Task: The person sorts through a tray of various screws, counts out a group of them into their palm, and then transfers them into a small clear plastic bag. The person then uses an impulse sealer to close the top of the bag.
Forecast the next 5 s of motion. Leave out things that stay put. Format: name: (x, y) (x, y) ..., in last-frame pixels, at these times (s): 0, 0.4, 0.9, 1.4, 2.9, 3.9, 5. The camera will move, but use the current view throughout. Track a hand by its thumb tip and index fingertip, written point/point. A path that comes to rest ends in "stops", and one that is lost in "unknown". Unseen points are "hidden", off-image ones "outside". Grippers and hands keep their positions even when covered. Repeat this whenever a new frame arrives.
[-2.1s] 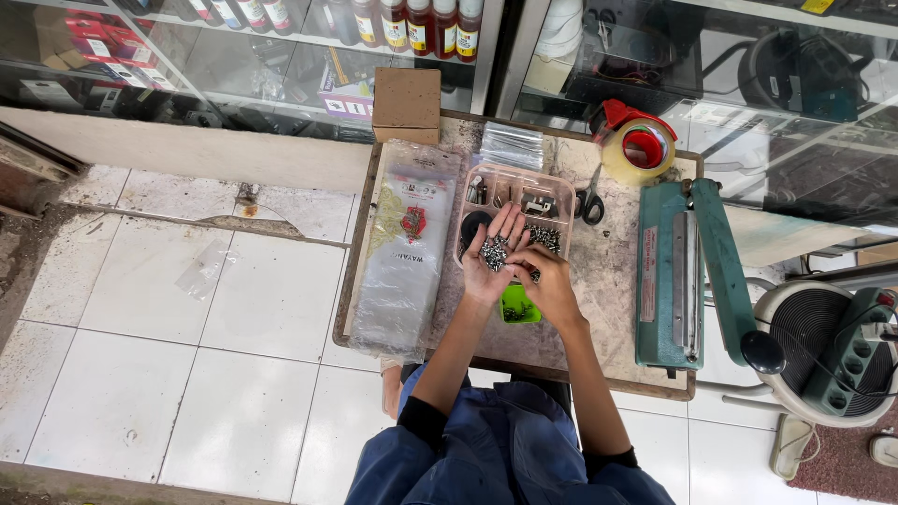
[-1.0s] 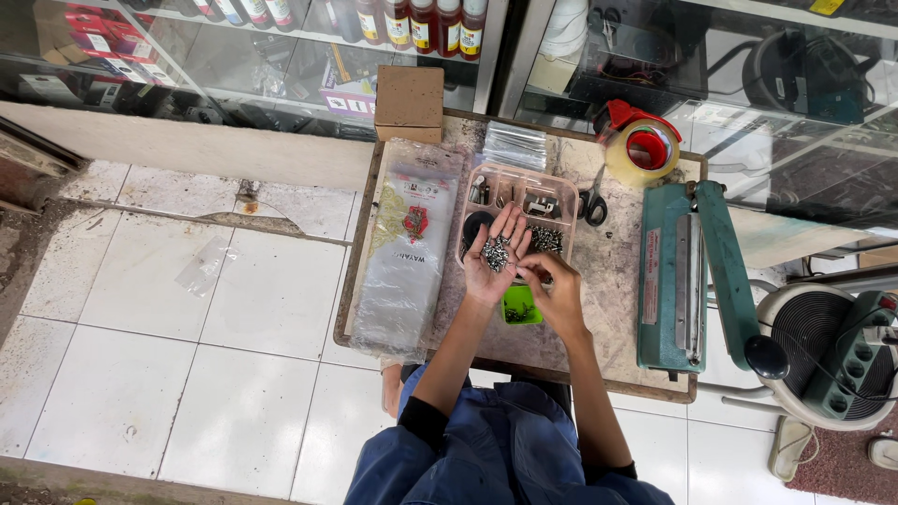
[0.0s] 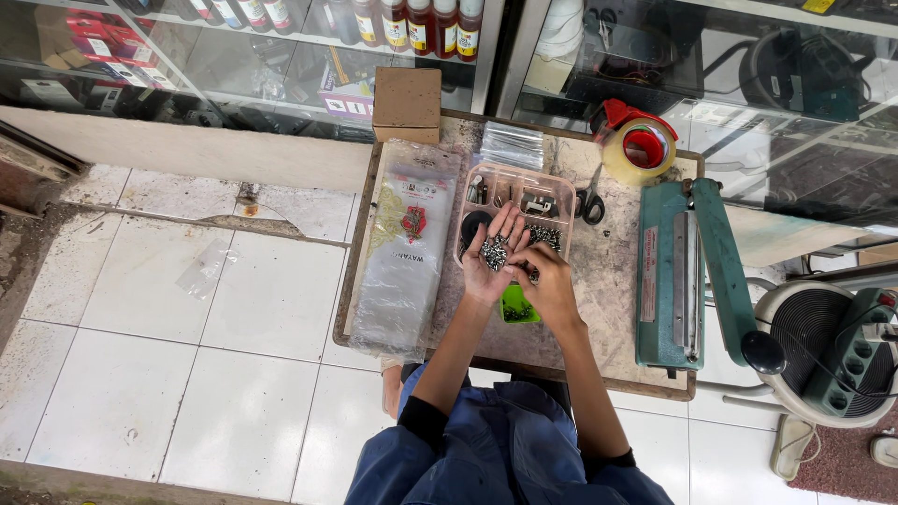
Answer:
right hand: (507, 267)/(510, 262) (513, 258)/(512, 255) (512, 257)/(503, 254) (520, 282)/(516, 280) (497, 271)/(490, 260) (502, 264)/(498, 262) (522, 302)/(519, 296)

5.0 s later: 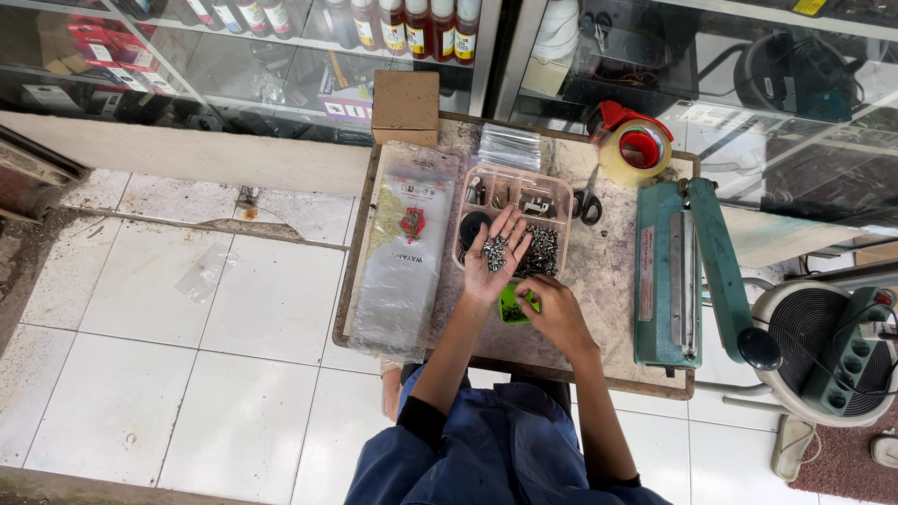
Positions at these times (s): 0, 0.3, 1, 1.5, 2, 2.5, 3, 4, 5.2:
right hand: (520, 301)/(517, 296) (516, 270)/(513, 261) (502, 270)/(506, 265) (499, 270)/(502, 263) (499, 271)/(500, 266) (512, 277)/(511, 276) (512, 292)/(510, 288) (506, 258)/(506, 256) (534, 285)/(534, 282)

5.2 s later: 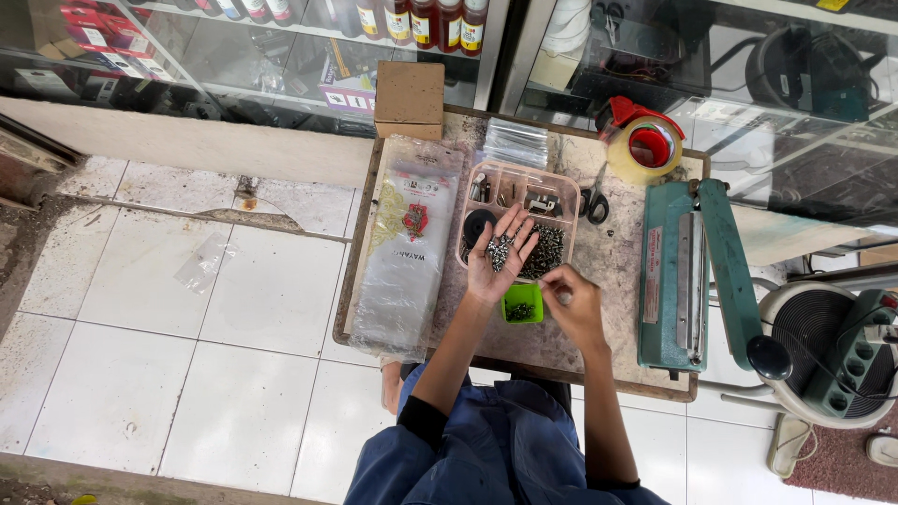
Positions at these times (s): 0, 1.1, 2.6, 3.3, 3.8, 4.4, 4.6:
right hand: (540, 286)/(540, 283) (521, 245)/(514, 233) (514, 243)/(506, 235) (512, 244)/(514, 241) (522, 245)/(523, 245) (530, 300)/(524, 293) (531, 287)/(527, 282)

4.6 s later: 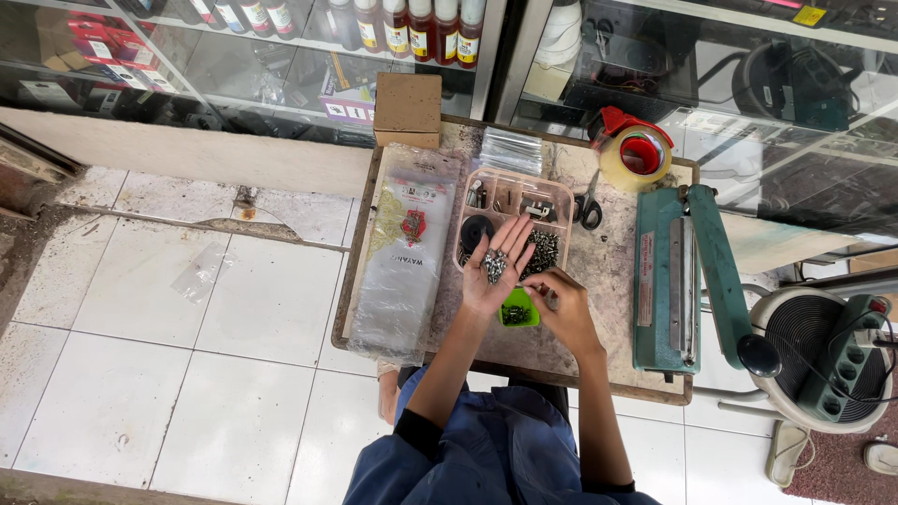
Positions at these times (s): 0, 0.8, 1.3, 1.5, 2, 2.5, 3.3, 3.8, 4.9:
handful of small silver screws: (492, 265) (490, 289) stops
left hand: (485, 233)/(514, 215) (480, 256)/(513, 238) stops
right hand: (525, 289)/(522, 284) (499, 282)/(493, 277) (500, 284)/(498, 283) (506, 278)/(505, 277) (523, 280)/(524, 276) (517, 306)/(516, 298) (513, 287)/(502, 272) (507, 285)/(502, 279) (525, 296)/(520, 293)

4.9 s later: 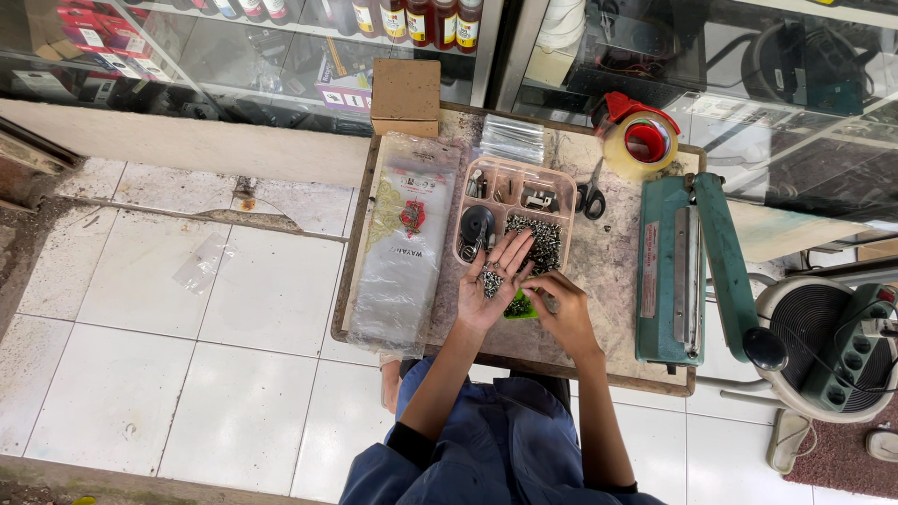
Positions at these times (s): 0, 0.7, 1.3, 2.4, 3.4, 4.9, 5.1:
right hand: (525, 289)/(520, 286) (502, 286)/(494, 277) (504, 282)/(498, 277) (514, 294)/(508, 286) (511, 281)/(507, 279) (542, 216)/(541, 211) (519, 193)/(520, 187)

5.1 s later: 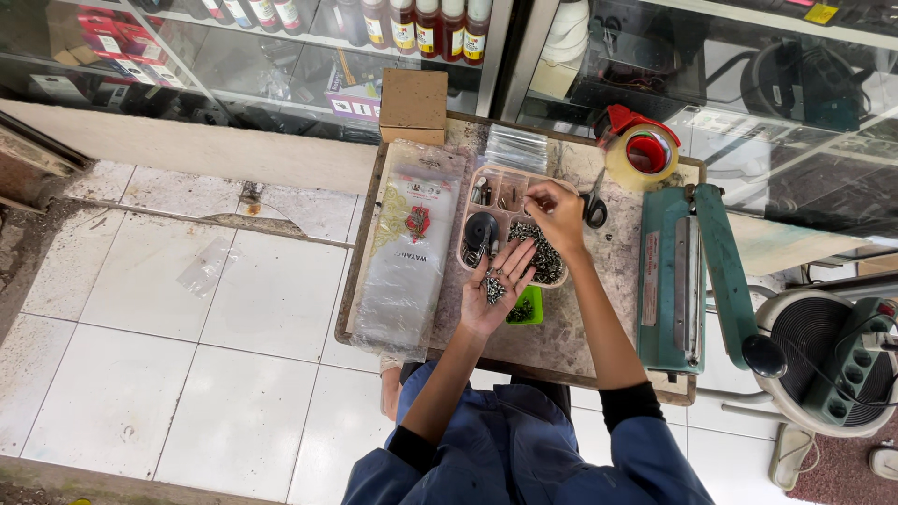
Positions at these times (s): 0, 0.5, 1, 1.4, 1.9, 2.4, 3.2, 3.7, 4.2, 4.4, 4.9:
right hand: (523, 202)/(524, 196) (533, 245)/(533, 239) (510, 274)/(500, 261) (507, 275)/(504, 275) (535, 305)/(529, 301) (516, 296)/(509, 288) (511, 296)/(509, 293) (516, 298)/(511, 297) (513, 300)/(511, 297) (513, 298)/(511, 295) (504, 294)/(500, 292)

